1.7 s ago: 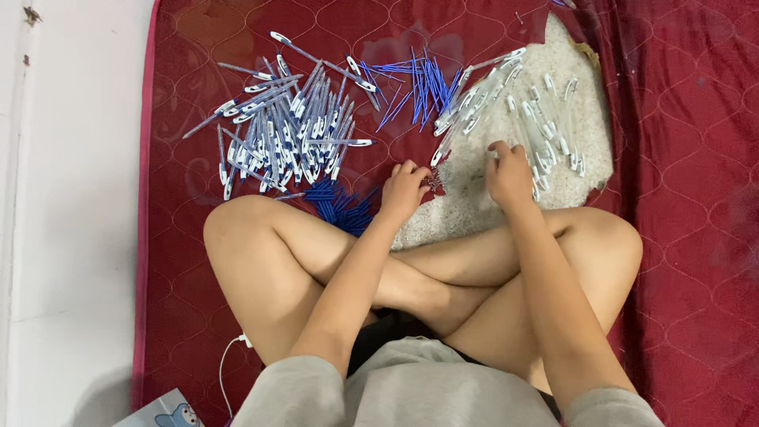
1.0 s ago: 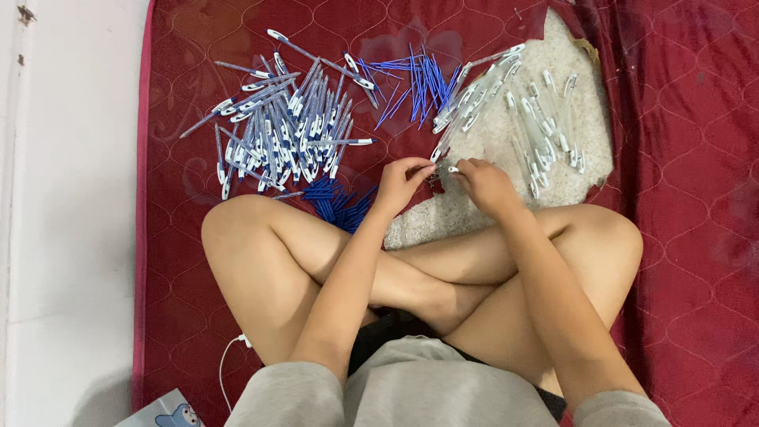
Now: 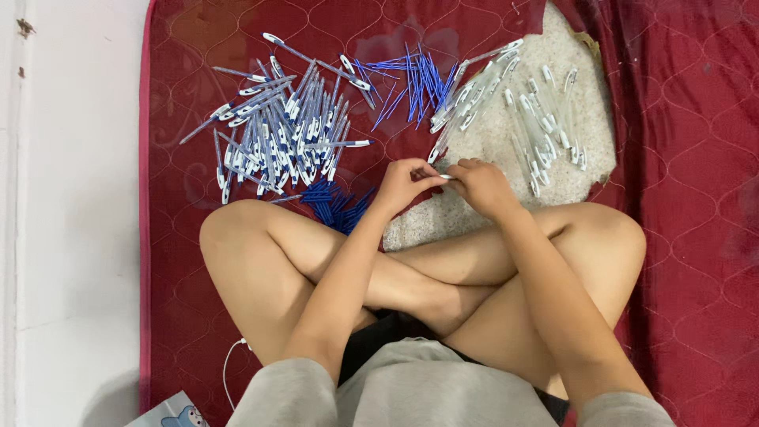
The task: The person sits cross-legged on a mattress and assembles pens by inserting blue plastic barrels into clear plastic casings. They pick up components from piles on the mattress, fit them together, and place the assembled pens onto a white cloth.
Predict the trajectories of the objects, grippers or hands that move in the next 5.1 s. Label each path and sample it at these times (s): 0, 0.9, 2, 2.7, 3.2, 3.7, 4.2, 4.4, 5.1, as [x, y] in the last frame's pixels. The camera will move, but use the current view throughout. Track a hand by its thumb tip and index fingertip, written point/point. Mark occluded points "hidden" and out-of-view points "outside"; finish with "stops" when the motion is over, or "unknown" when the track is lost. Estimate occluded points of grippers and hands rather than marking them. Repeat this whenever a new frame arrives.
clear pen casing with white clip: [464, 180] [471, 168] [472, 171] [463, 176] [451, 179] stops
thin blue ink refill: hidden [414, 150] [425, 166] [427, 176] hidden hidden hidden hidden hidden
short blue plastic barrel: hidden hidden hidden hidden hidden [400, 179] [414, 179] stops
left hand: [445, 183]/[442, 175] [398, 160]/[401, 155] [403, 169]/[406, 169] [407, 177]/[412, 175] [389, 193]/[376, 176] [400, 187]/[398, 180] [409, 185]/[409, 178] stops
right hand: [447, 183]/[451, 178] [454, 165]/[450, 155] [456, 171]/[453, 161] [445, 182]/[443, 172] [447, 183]/[430, 172] stops

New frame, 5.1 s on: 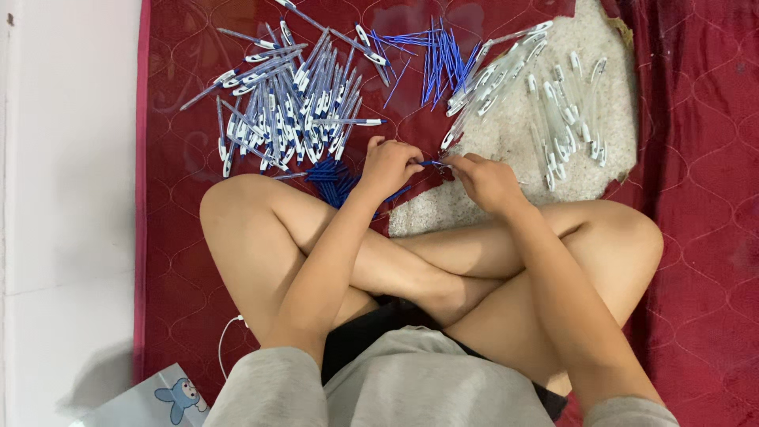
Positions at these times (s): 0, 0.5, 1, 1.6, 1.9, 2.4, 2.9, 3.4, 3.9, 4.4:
left hand: [421, 169]/[422, 163] [422, 167]/[425, 163] [439, 171]/[442, 158] [442, 179]/[438, 174] [444, 187]/[437, 183] [444, 179]/[433, 176] [445, 161]/[444, 158] [442, 165]/[434, 178] [441, 152]/[437, 174] [440, 148]/[439, 172]
right hand: [455, 169]/[445, 160] [456, 171]/[446, 161] [452, 172]/[449, 157] [451, 178]/[449, 167] [449, 183]/[445, 175] [447, 182]/[445, 167] [455, 170]/[463, 158] [459, 172]/[464, 160] [456, 166]/[457, 154] [456, 166]/[457, 155]

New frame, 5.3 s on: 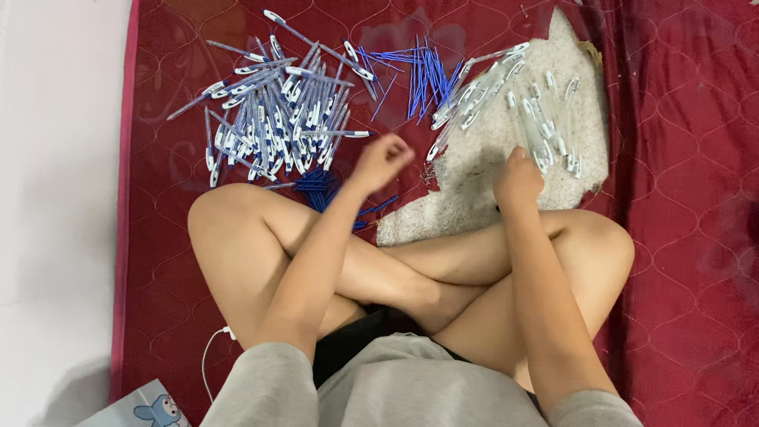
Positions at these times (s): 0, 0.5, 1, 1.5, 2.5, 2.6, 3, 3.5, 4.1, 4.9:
clear pen casing with white clip: hidden [480, 164] [462, 168] [461, 159] [454, 155] [454, 154] [451, 166] [450, 164] [460, 159] [469, 155]
left hand: [416, 153]/[409, 149] [420, 183]/[423, 171] [423, 171]/[423, 162] [428, 159]/[432, 154] [440, 168]/[443, 164] [435, 164]/[436, 159] [411, 138]/[416, 137] [420, 141]/[425, 141] [393, 118]/[378, 106] [394, 160]/[385, 158]
right hand: [510, 178]/[516, 163] [489, 165]/[483, 143] [461, 166]/[468, 168] [454, 160]/[455, 168] [442, 170]/[444, 173] [442, 171]/[445, 172] [448, 163]/[443, 164] [445, 167]/[442, 161] [448, 160]/[449, 157] [464, 160]/[465, 153]

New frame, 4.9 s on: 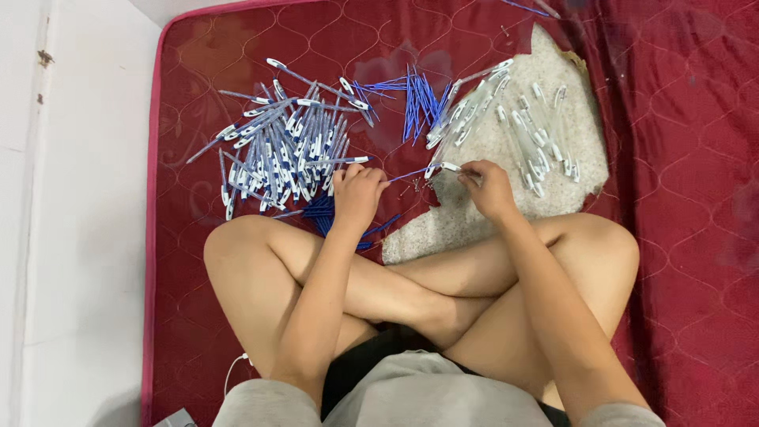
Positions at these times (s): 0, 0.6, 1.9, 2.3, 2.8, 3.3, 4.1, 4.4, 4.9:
clear pen casing with white clip: [465, 171] [446, 191] [454, 199] [452, 197] [451, 200] [447, 194] [435, 190] [369, 144] [345, 126]
thin blue ink refill: [407, 176] [412, 193] hidden hidden hidden hidden hidden hidden hidden
left hand: [392, 182]/[384, 181] [408, 192]/[401, 191] [409, 206]/[406, 203] [408, 204]/[406, 201] [414, 201]/[414, 198] [427, 196]/[423, 199] [418, 199]/[417, 197] [352, 150]/[358, 160] [409, 197]/[401, 186]
right hand: [460, 176]/[460, 169] [448, 194]/[439, 181] [444, 203]/[428, 196] [444, 201]/[429, 194] [448, 200]/[432, 197] [443, 198]/[437, 182] [455, 196]/[447, 167] [490, 184]/[507, 151] [499, 174]/[506, 168]

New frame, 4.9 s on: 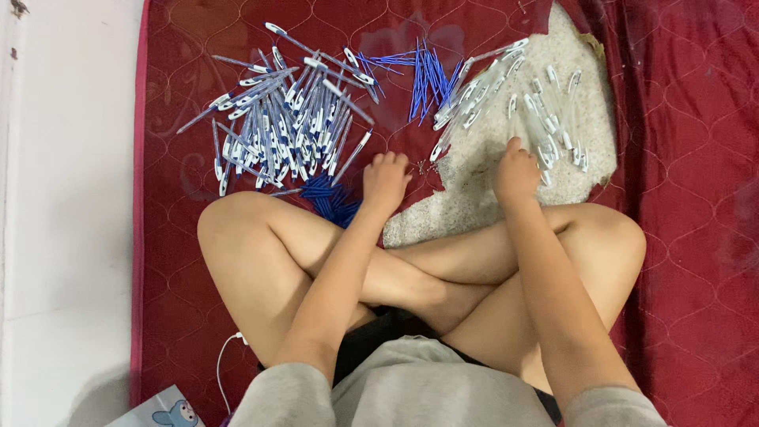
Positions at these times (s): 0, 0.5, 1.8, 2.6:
clear pen casing with white clip: [512, 123] [506, 129] [459, 157] [447, 154]
left hand: [412, 177]/[404, 165] [408, 166]/[404, 158] [427, 168]/[429, 158] [420, 146]/[420, 145]
right hand: [505, 159]/[513, 153] [510, 158]/[522, 157] [500, 143]/[494, 140] [460, 161]/[461, 153]

